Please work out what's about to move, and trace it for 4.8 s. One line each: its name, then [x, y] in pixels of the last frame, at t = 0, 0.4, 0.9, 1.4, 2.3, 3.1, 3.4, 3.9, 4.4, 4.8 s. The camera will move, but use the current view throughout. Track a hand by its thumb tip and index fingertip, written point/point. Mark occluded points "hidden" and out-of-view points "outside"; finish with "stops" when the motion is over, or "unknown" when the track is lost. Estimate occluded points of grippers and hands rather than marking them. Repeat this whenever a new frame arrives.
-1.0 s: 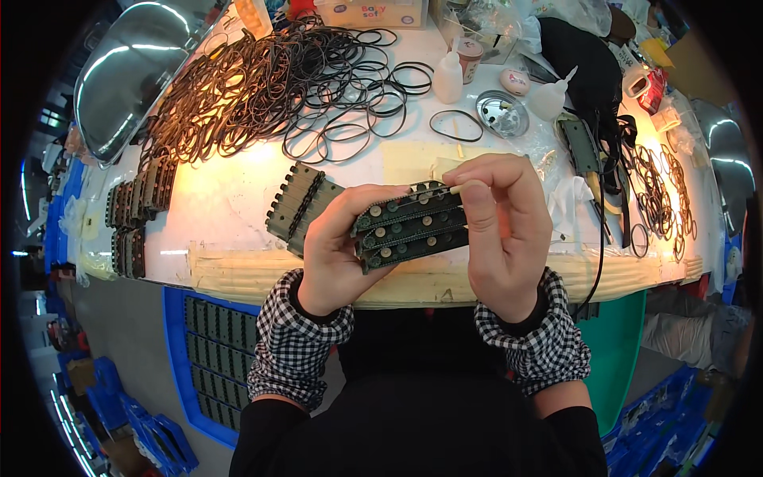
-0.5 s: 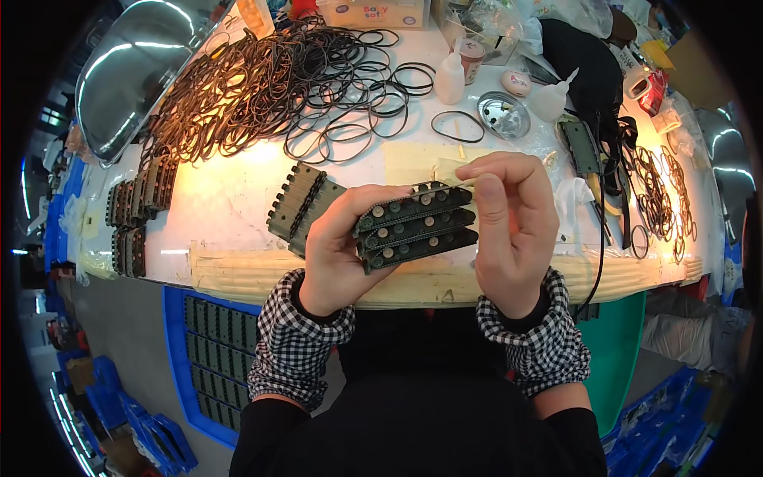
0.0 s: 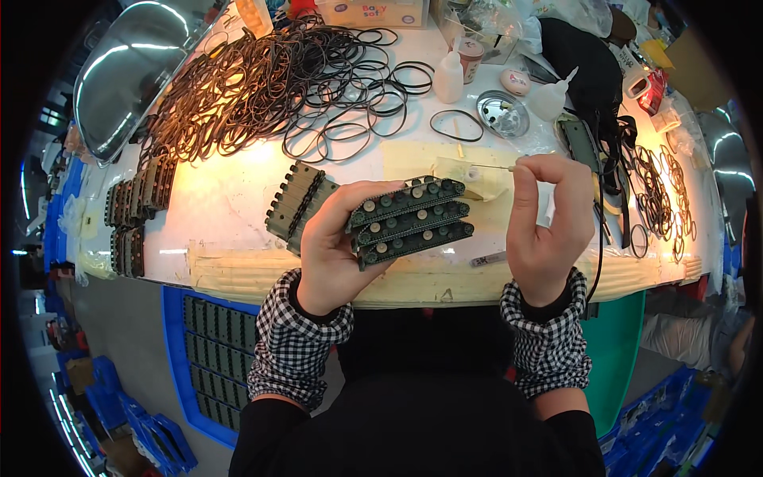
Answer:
thin needle applicator with yellow handle: [492, 167] [430, 210] [498, 174] [463, 200] [502, 180] [421, 194] [418, 194] [415, 214] [413, 215] [488, 169]
right hand: [510, 174]/[519, 172] [448, 203]/[455, 195] [528, 174]/[521, 170] [483, 202]/[492, 200] [522, 178]/[528, 175] [448, 185]/[451, 183] [442, 183]/[449, 184] [437, 203]/[443, 198] [432, 203]/[442, 200] [516, 167]/[515, 167]

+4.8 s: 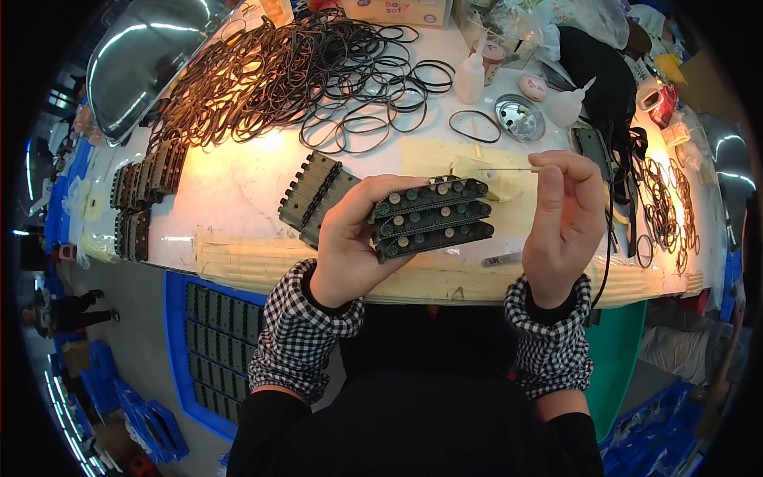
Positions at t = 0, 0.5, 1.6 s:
thin needle applicator with yellow handle: [509, 169] [506, 163] [437, 225]
right hand: [537, 169]/[536, 169] [527, 165]/[535, 165] [455, 217]/[467, 215]

